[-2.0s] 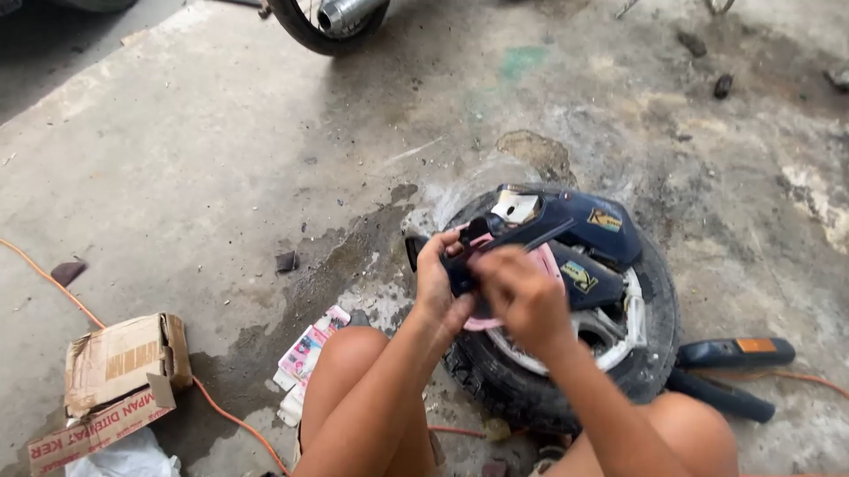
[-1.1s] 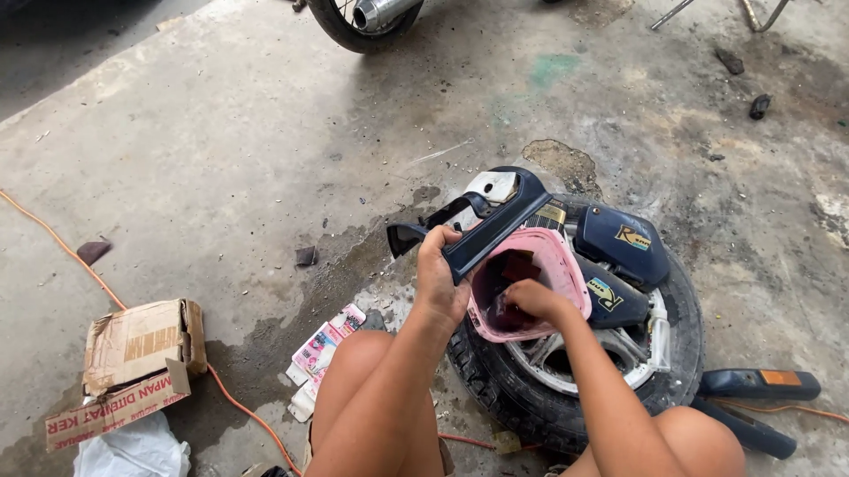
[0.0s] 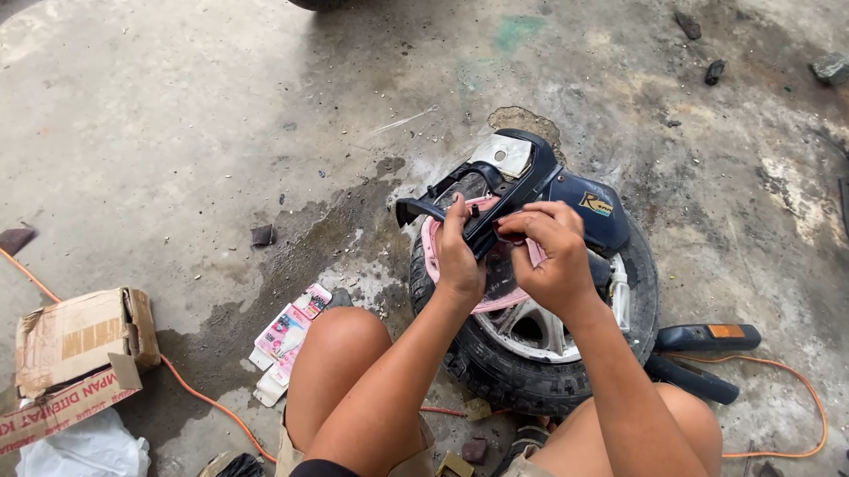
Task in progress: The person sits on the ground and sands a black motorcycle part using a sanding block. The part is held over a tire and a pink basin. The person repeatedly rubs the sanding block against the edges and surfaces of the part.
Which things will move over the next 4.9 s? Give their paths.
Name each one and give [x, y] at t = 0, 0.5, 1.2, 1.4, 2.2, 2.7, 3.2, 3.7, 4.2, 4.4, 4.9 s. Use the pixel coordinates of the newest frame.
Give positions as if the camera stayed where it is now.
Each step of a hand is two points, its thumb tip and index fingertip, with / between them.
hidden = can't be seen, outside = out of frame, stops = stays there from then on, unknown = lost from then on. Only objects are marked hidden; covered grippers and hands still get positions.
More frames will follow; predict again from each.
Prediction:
folded reddish-brown sandpaper: [512, 236] [508, 246] [516, 254] [516, 264] [516, 263] [534, 236] [518, 244] [530, 240] [538, 234] [526, 240] [522, 244]
left hand: [453, 197]/[468, 223] [467, 197]/[476, 211] [466, 208]/[469, 216] [472, 203]/[474, 213] [476, 203]/[480, 214] [467, 200]/[471, 210] [474, 203]/[470, 220] [479, 210]/[481, 222] [483, 208]/[484, 220] [475, 209]/[476, 217] [487, 208]/[482, 221]
right hand: [519, 241]/[501, 235] [512, 245]/[494, 241] [509, 252]/[499, 245] [507, 258]/[494, 252] [508, 258]/[497, 252] [543, 226]/[557, 202] [490, 238]/[497, 227] [508, 233]/[511, 226] [517, 225]/[524, 230] [501, 237]/[508, 239] [499, 247]/[506, 244]

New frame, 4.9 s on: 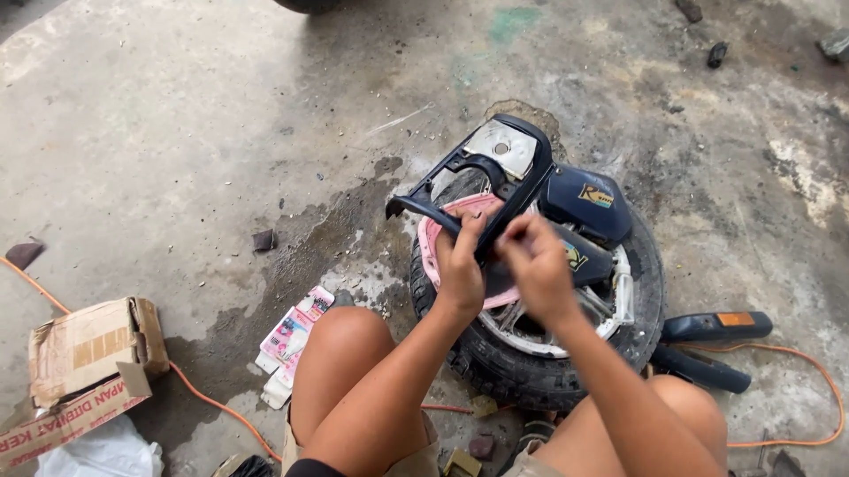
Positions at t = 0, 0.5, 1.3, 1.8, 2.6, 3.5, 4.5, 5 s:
folded reddish-brown sandpaper: [516, 244] [521, 242] [520, 241] [508, 259] [521, 240] [524, 260] [531, 243] [538, 239]
left hand: [478, 208]/[474, 222] [477, 218]/[471, 231] [471, 210]/[467, 219] [462, 208]/[464, 216] [463, 212]/[463, 221] [462, 218]/[462, 224] [481, 225]/[466, 240] [495, 217]/[477, 240]
right hand: [494, 247]/[500, 244] [500, 246]/[503, 245] [498, 241]/[506, 244] [488, 257]/[496, 255] [498, 237]/[511, 241] [498, 258]/[496, 252] [519, 235]/[511, 237] [524, 230]/[517, 230]

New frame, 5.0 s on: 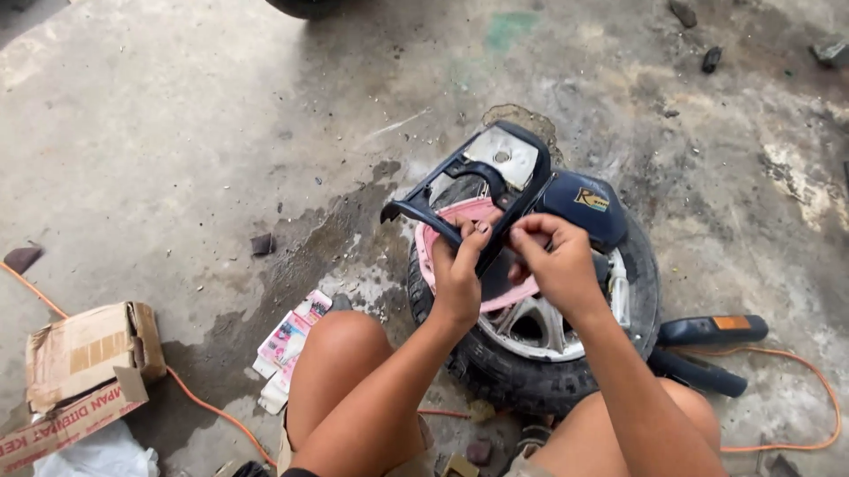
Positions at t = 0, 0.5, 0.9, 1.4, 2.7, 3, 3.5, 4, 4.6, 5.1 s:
black plastic motorcycle cowl with silver patch: [480, 186] [480, 185] [485, 184] [487, 185] [487, 190] [479, 188] [485, 190] [489, 193] [481, 201] [482, 203]
folded reddish-brown sandpaper: [532, 242] [524, 244] [532, 243] [535, 241] [504, 270] [525, 243] [512, 261] [507, 270] [520, 260] [519, 260]
right hand: [518, 233]/[511, 234] [505, 236]/[500, 244] [518, 236]/[512, 237] [520, 234]/[512, 236] [486, 270]/[482, 267] [508, 237]/[502, 238] [499, 257]/[494, 258] [487, 268]/[485, 266] [501, 253]/[496, 254] [501, 253]/[495, 254]

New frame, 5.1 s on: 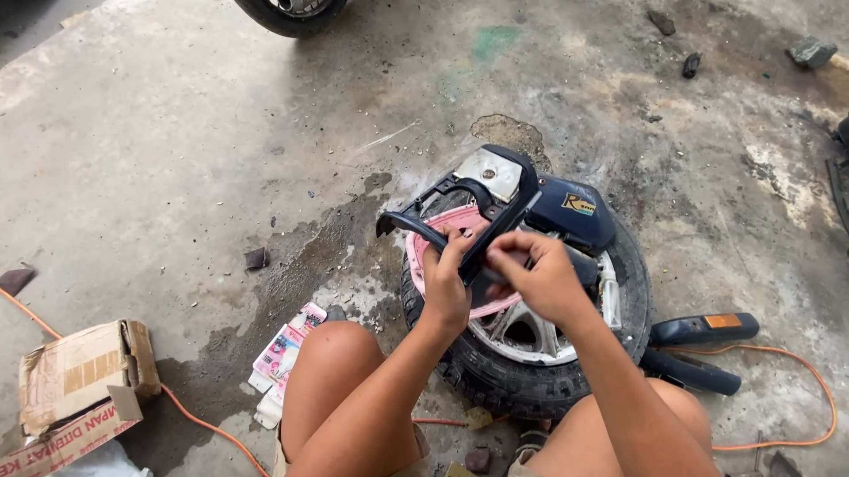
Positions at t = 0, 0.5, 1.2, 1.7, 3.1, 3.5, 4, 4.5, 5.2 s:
black plastic motorcycle cowl with silver patch: [472, 205] [471, 204] [476, 190] [470, 201] [465, 187] [466, 202] stops
folded reddish-brown sandpaper: [512, 260] [507, 263] [529, 244] [518, 253] [505, 263] [520, 244] [510, 247] [525, 219] [488, 247]
left hand: [472, 228]/[458, 240] [479, 235]/[462, 250] [449, 226]/[450, 234] [457, 227]/[454, 239] [481, 246]/[459, 249] [475, 239]/[457, 246] [452, 232]/[440, 237] [454, 229]/[442, 232] [439, 230]/[433, 230]
right hand: [494, 254]/[488, 255] [490, 257]/[486, 257] [527, 240]/[527, 233] [501, 252]/[503, 248] [486, 264]/[489, 266] [502, 240]/[505, 243] [492, 268]/[496, 238] [511, 235]/[500, 221] [479, 271]/[468, 256]

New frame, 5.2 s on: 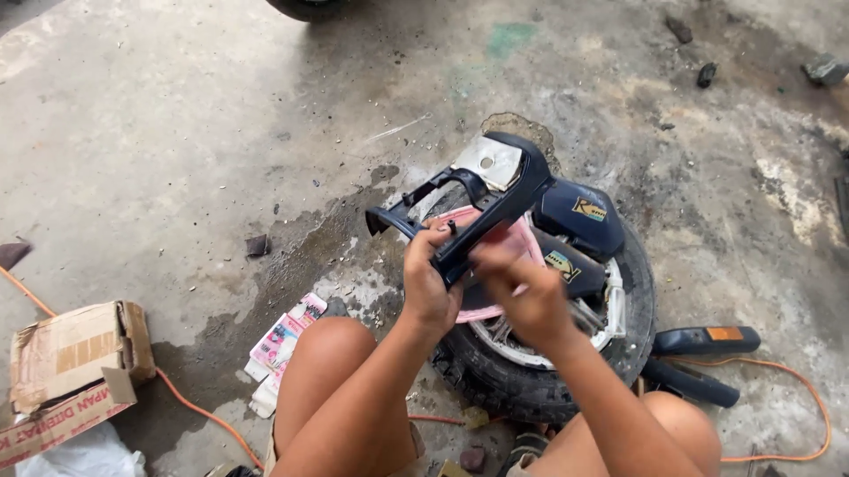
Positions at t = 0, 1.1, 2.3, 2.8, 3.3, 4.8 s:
black plastic motorcycle cowl with silver patch: [472, 199] [494, 206] [495, 207] [478, 211] [487, 205] [493, 207]
folded reddish-brown sandpaper: [496, 246] [567, 214] [535, 214] [553, 188] [512, 222] [587, 188]
left hand: [447, 227]/[441, 226] [444, 234]/[441, 230] [446, 248]/[444, 239] stops
right hand: [486, 271]/[476, 255] [539, 231]/[538, 203] [513, 232]/[502, 219] [542, 201]/[535, 181] [495, 242]/[485, 240] [571, 209]/[569, 185]

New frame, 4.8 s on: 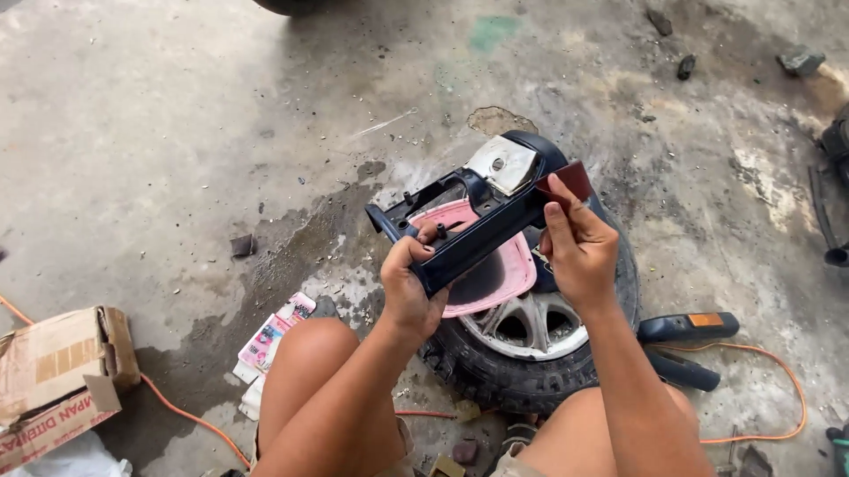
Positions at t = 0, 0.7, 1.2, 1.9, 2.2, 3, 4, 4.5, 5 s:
folded reddish-brown sandpaper: [568, 184] [573, 194] [562, 215] [548, 223] [548, 219] [541, 209] [597, 194] [592, 201] [583, 211]
left hand: [425, 244]/[417, 235] [434, 242]/[428, 227] [441, 249]/[434, 229] [446, 249]/[436, 232] [447, 249]/[435, 232] [454, 250]/[443, 231] [446, 248]/[434, 229] [455, 248]/[439, 233] [455, 249]/[440, 230]
right hand: [553, 206]/[551, 181] [570, 197]/[556, 195] [572, 200]/[560, 198] [540, 220]/[546, 206] [534, 226]/[546, 207] [542, 215]/[545, 205] [610, 196]/[593, 191] [604, 195]/[583, 210] [581, 206]/[572, 210]

